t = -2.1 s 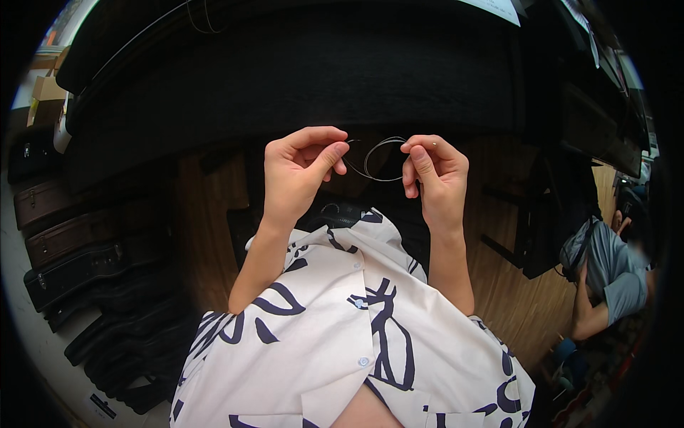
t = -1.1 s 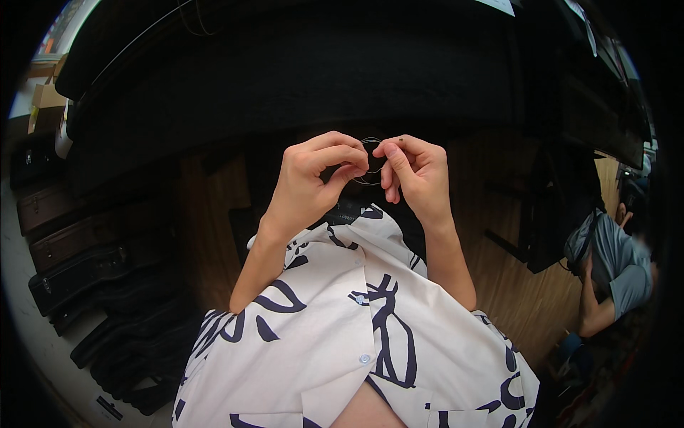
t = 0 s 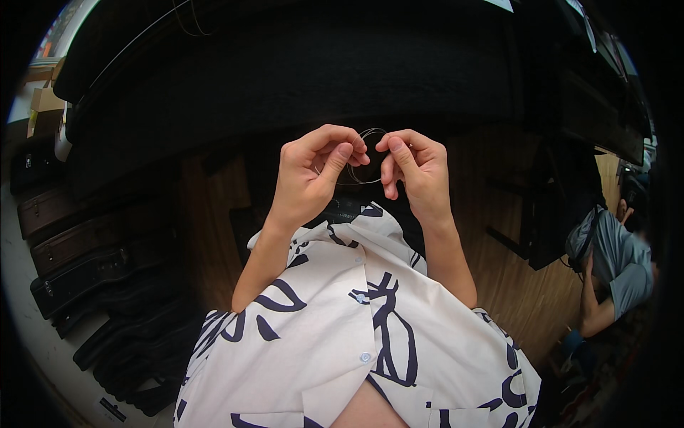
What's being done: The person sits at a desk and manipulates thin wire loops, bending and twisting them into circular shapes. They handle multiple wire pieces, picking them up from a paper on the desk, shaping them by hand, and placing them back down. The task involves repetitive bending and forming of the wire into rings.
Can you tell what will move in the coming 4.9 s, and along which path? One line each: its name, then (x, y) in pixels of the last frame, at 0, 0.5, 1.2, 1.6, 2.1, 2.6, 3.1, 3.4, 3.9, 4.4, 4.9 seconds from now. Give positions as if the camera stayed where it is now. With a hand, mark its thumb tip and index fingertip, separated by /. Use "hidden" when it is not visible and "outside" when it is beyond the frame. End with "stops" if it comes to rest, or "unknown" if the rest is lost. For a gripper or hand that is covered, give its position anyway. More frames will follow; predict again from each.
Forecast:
thin silver wire string: (369, 156) (378, 144) (367, 129) (364, 127) (369, 128) (366, 140) (361, 140) (365, 134) (396, 116) (369, 129) (347, 141)
left hand: (352, 146)/(362, 143) (332, 144)/(325, 115) (352, 146)/(359, 145) (345, 144)/(357, 136) (350, 145)/(362, 138) (339, 136)/(342, 125) (328, 144)/(344, 117) (345, 145)/(345, 138) (353, 161)/(353, 157) (342, 172)/(311, 156) (363, 162)/(365, 154)
right hand: (393, 137)/(378, 149) (409, 133)/(391, 143) (405, 138)/(393, 138) (395, 147)/(393, 144) (390, 148)/(385, 148) (389, 149)/(381, 155) (386, 147)/(382, 162) (388, 141)/(387, 157) (422, 127)/(413, 137) (397, 140)/(388, 145) (375, 164)/(373, 150)

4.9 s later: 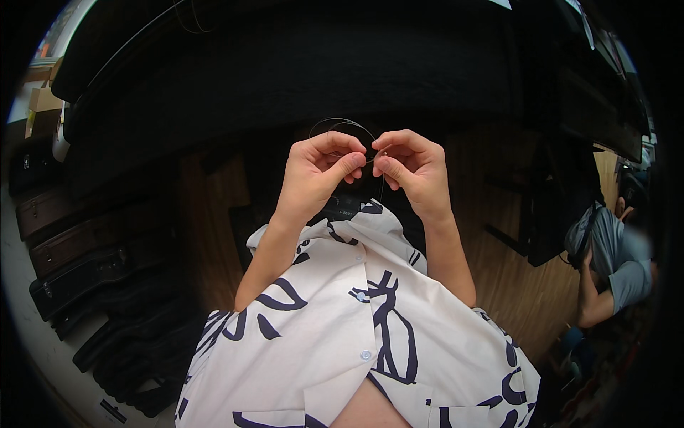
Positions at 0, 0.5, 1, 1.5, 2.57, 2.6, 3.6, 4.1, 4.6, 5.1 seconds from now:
thin silver wire string: (348, 137) (353, 150) (359, 156) (364, 166) (329, 190) (324, 190) (83, 142) (173, 51) (170, 12) (98, 52)
left hand: (364, 158)/(366, 149) (348, 163)/(350, 153) (345, 165)/(351, 158) (349, 167)/(352, 152) (335, 169)/(342, 165) (329, 169)/(334, 166) (104, 157)/(111, 151) (122, 106)/(123, 103) (122, 111)/(117, 105) (113, 106)/(109, 98)
right hand: (376, 160)/(374, 146) (395, 158)/(386, 145) (386, 155)/(378, 146) (390, 157)/(374, 150) (362, 172)/(345, 174) (358, 174)/(340, 175) unknown

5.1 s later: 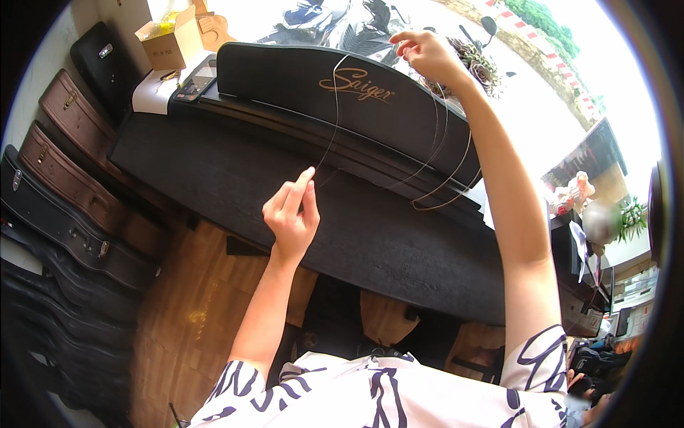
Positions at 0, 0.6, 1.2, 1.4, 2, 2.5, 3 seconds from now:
thin silver wire string: (338, 112) (348, 104) (333, 121) (381, 121) (374, 103) (417, 100) (417, 100)
thin silver wire string: hidden hidden hidden hidden hidden (520, 210) (468, 258)
left hand: (305, 178)/(311, 168) (346, 127)/(347, 122) (345, 153)/(340, 150) (342, 151)/(346, 148) (329, 150)/(329, 140) (344, 185)/(337, 153) (461, 255)/(463, 246)
right hand: (412, 51)/(391, 41) (328, 199)/(325, 192) (339, 177)/(338, 172) (336, 175)/(333, 177) (445, 242)/(443, 239) (515, 213)/(515, 211) (471, 265)/(468, 266)

